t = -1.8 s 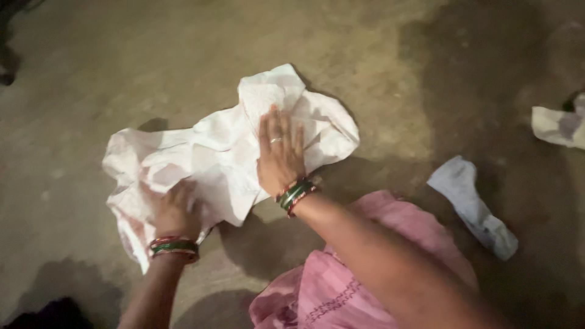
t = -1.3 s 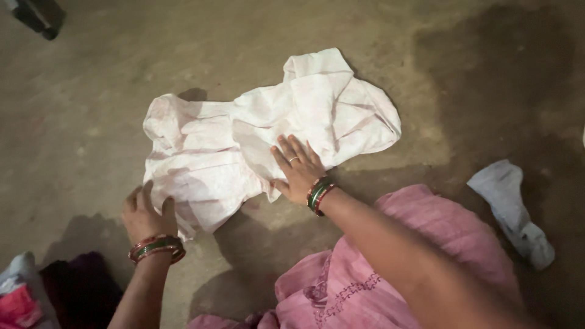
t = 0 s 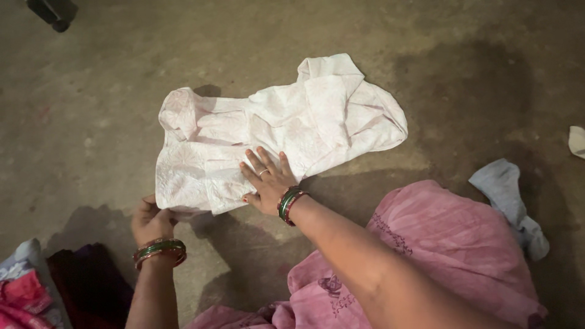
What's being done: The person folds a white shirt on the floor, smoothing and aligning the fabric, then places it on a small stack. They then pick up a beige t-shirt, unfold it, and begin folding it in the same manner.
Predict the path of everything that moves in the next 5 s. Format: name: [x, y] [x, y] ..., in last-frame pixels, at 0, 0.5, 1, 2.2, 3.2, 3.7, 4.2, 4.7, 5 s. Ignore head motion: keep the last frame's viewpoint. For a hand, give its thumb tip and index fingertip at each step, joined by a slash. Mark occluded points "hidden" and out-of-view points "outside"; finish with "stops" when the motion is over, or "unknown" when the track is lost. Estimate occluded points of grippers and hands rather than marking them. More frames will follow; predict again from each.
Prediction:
left hand: [171, 209]/[165, 195] [208, 183]/[202, 164] [205, 177]/[182, 164] [150, 131]/[142, 134] [231, 136]/[214, 116] [261, 175]/[250, 146] [257, 175]/[246, 145] stops
right hand: [246, 198]/[243, 164] [253, 190]/[250, 160] [253, 190]/[255, 149] [255, 189]/[256, 151] [255, 190]/[255, 151] [265, 192]/[259, 152] [332, 116]/[339, 97] [358, 79]/[350, 90] [341, 130]/[354, 125]

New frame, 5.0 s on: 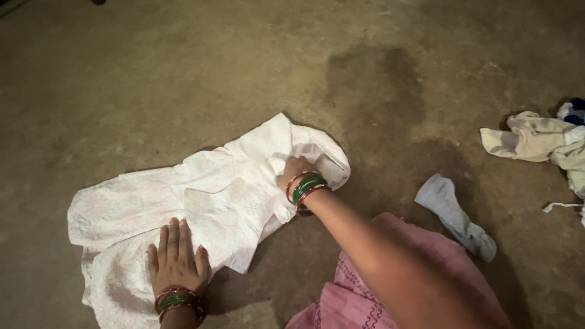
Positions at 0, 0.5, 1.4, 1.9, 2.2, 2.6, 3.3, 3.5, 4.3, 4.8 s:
white shirt: [208, 207] [220, 195] [225, 196] [220, 201] [218, 202] [215, 213] [205, 226] [207, 222] [218, 213] [211, 223]
left hand: [201, 248]/[182, 219] [202, 213]/[183, 192] [259, 176]/[261, 158] [221, 175]/[218, 149] [192, 185]/[183, 168] [174, 217]/[166, 199] [147, 269]/[152, 245] [189, 212]/[175, 190] [268, 202]/[262, 169] [252, 205]/[237, 170]
right hand: [278, 173]/[290, 164] [300, 149]/[297, 142] [272, 183]/[270, 140] [279, 166]/[276, 169] [289, 150]/[285, 153] [302, 155]/[300, 159] [309, 153]/[303, 150] [302, 160]/[316, 143] [284, 200]/[279, 175] [266, 134]/[277, 129]

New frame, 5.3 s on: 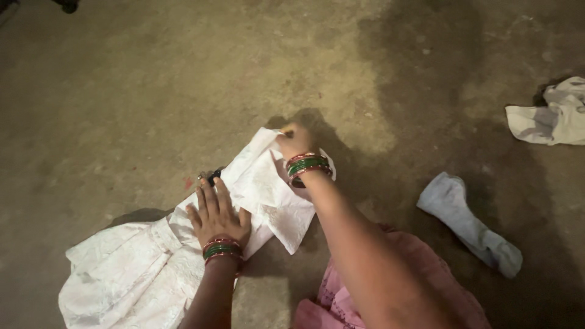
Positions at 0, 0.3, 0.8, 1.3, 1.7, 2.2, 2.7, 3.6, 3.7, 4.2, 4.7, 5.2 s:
white shirt: [195, 236] [197, 234] [198, 233] [198, 231] [196, 228] [195, 222] [197, 228] [201, 233] [196, 233] [203, 229] stops
left hand: [243, 211]/[215, 178] [246, 213]/[220, 180] [249, 203]/[217, 177] [248, 205]/[218, 177] [247, 202]/[218, 176] [248, 204]/[219, 180] [250, 211]/[225, 180] [171, 246]/[142, 232] [155, 250]/[128, 238] [172, 232]/[165, 211] [185, 222]/[172, 200] [150, 255]/[119, 240]
right hand: [276, 134]/[281, 131] [224, 161]/[222, 153] [245, 175]/[251, 163] [247, 173]/[254, 156] [265, 130]/[267, 130] [227, 171]/[224, 158] [229, 199]/[228, 166] [226, 221]/[225, 184] [224, 221]/[223, 183] [171, 256]/[162, 222] [195, 270]/[191, 229] [180, 266]/[172, 228]

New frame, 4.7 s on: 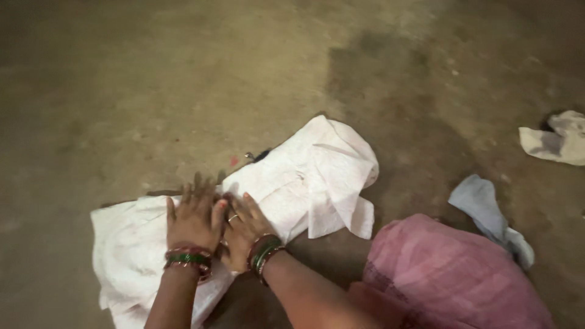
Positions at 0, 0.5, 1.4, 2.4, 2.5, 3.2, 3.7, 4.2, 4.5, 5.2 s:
white shirt: [233, 214] [238, 215] [243, 223] [241, 228] [243, 221] [253, 212] [261, 208] [258, 212] [248, 215] [276, 228]
left hand: [219, 207]/[207, 183] [181, 236]/[152, 217] [200, 266]/[174, 245] [202, 247]/[182, 236] [227, 221]/[222, 213] [300, 193]/[287, 168] [300, 193]/[288, 167] [299, 193]/[286, 168] [297, 191]/[284, 166] [363, 218]/[340, 191]
right hand: [227, 256]/[225, 215] [218, 250]/[214, 209] [221, 249]/[214, 212] [298, 202]/[303, 166] [298, 198]/[304, 164] [300, 173]/[302, 145] [310, 156]/[319, 128] [310, 176]/[320, 145] [330, 171]/[327, 154] [325, 167]/[326, 174]

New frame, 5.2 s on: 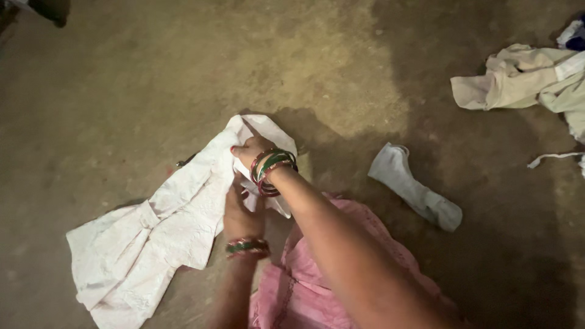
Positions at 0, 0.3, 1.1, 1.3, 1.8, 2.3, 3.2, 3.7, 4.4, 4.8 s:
white shirt: [181, 216] [179, 215] [186, 204] [185, 202] [184, 201] [181, 200] [178, 203] [174, 205] [178, 197] [178, 198]
left hand: [264, 191]/[237, 170] [230, 188]/[235, 180] [173, 158]/[179, 141] [167, 154]/[190, 149] [178, 144]/[180, 146] [157, 139]/[164, 134] [141, 183]/[136, 181] [136, 192]/[131, 195] [126, 138]/[170, 139] [185, 175]/[221, 173]
right hand: [232, 150]/[245, 154] [231, 146]/[228, 144] [218, 162]/[227, 156] [217, 131]/[230, 141] [231, 136]/[232, 135] [243, 139]/[245, 129] [234, 156]/[241, 140] [252, 126]/[248, 118] [203, 143]/[210, 134] [199, 121]/[196, 117]

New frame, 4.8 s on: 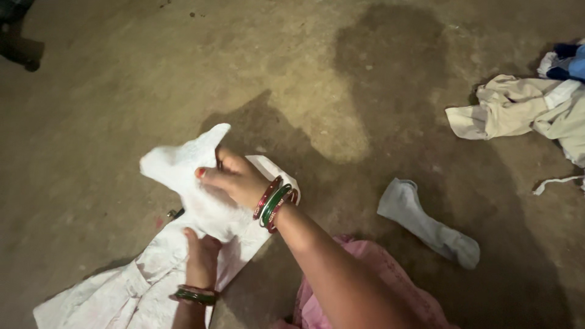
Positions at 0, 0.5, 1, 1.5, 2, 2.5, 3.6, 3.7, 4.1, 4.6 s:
white shirt: [177, 254] [177, 257] [173, 262] [176, 261] [176, 264] [170, 268] [165, 263] [162, 264] [168, 268] [173, 275]
left hand: [183, 226]/[220, 218] [191, 213]/[187, 200] [162, 255]/[173, 242] [154, 274]/[109, 287] [203, 232]/[175, 218] [210, 228]/[198, 206] [191, 257]/[165, 243] [190, 259]/[160, 246] [199, 265]/[168, 249] [173, 283]/[151, 268]
right hand: [200, 173]/[197, 167] [201, 179]/[205, 155] [215, 227]/[223, 189] [222, 218]/[217, 186] [226, 222]/[227, 187] [210, 224]/[206, 194] [197, 238]/[197, 200] [201, 233]/[202, 195] [209, 205]/[213, 174] [176, 268]/[167, 226]

